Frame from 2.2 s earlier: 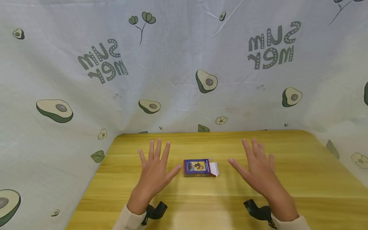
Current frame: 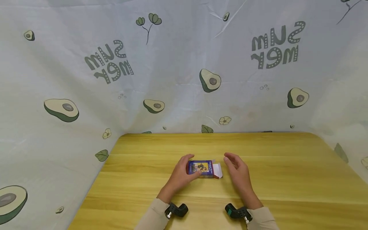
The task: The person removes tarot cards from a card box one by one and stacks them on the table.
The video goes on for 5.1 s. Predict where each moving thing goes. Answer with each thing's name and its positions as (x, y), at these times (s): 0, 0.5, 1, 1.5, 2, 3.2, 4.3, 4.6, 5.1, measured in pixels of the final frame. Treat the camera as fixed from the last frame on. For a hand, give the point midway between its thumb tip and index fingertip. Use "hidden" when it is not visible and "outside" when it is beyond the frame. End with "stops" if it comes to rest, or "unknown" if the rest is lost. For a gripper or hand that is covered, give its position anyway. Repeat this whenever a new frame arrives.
purple tarot card box: (201, 168) (202, 168) (203, 167) (202, 166) (200, 164) (196, 161) stops
right hand: (233, 157) (233, 157) (231, 156) (231, 154) (230, 152) (217, 154) (216, 161) (217, 161) (221, 159)

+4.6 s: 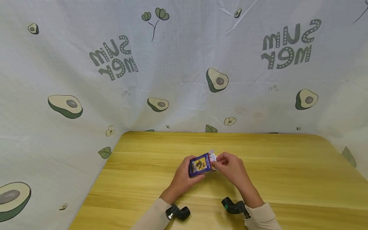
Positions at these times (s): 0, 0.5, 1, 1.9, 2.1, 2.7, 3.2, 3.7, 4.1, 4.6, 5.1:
tarot card with red and yellow figure: (213, 158) (214, 161) (217, 160) (225, 157) (228, 156) (235, 155) (238, 158) (242, 161) (243, 163) (245, 166) (246, 169)
right hand: (222, 163) (226, 162) (231, 159) (245, 154) (249, 153) (256, 150) (257, 148) (256, 147) (255, 149) (257, 155) (258, 159)

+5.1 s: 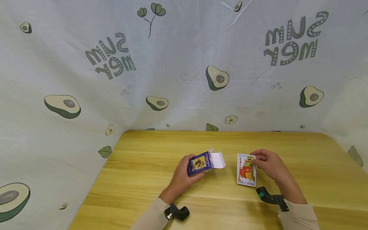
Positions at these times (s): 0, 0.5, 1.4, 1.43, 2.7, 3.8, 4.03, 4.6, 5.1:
tarot card with red and yellow figure: (247, 170) (244, 171) (241, 172) (241, 172) (241, 175) (239, 175) (238, 175) (240, 185) (240, 185)
right hand: (259, 159) (259, 162) (257, 164) (257, 164) (256, 165) (256, 166) (255, 166) (255, 166) (254, 158)

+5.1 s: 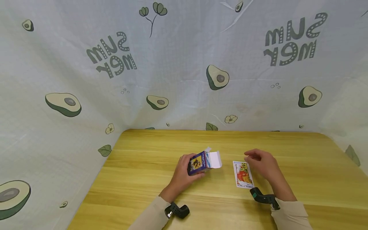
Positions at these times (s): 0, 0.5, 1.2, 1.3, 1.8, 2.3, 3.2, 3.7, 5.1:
right hand: (253, 157) (245, 153) (234, 149) (232, 149) (222, 150) (221, 156) (218, 163) (219, 161) (228, 157)

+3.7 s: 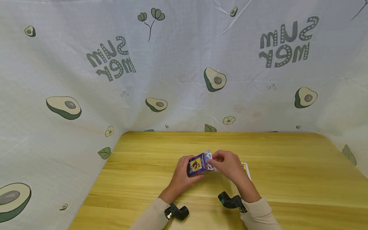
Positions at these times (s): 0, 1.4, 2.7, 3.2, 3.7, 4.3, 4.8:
tarot card with blue and white picture: (209, 162) (213, 160) (220, 156) (224, 155) (227, 154) (231, 154) (238, 159)
right hand: (217, 161) (226, 157) (239, 152) (243, 151) (247, 150) (250, 147) (251, 148)

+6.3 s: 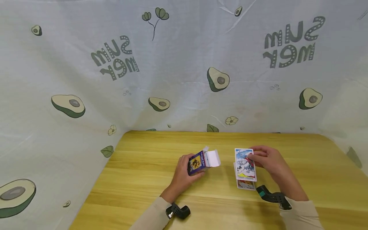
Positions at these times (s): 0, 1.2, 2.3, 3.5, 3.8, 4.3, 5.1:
tarot card with blue and white picture: (246, 165) (247, 173) (245, 175) stops
right hand: (256, 153) (259, 164) (258, 167) stops

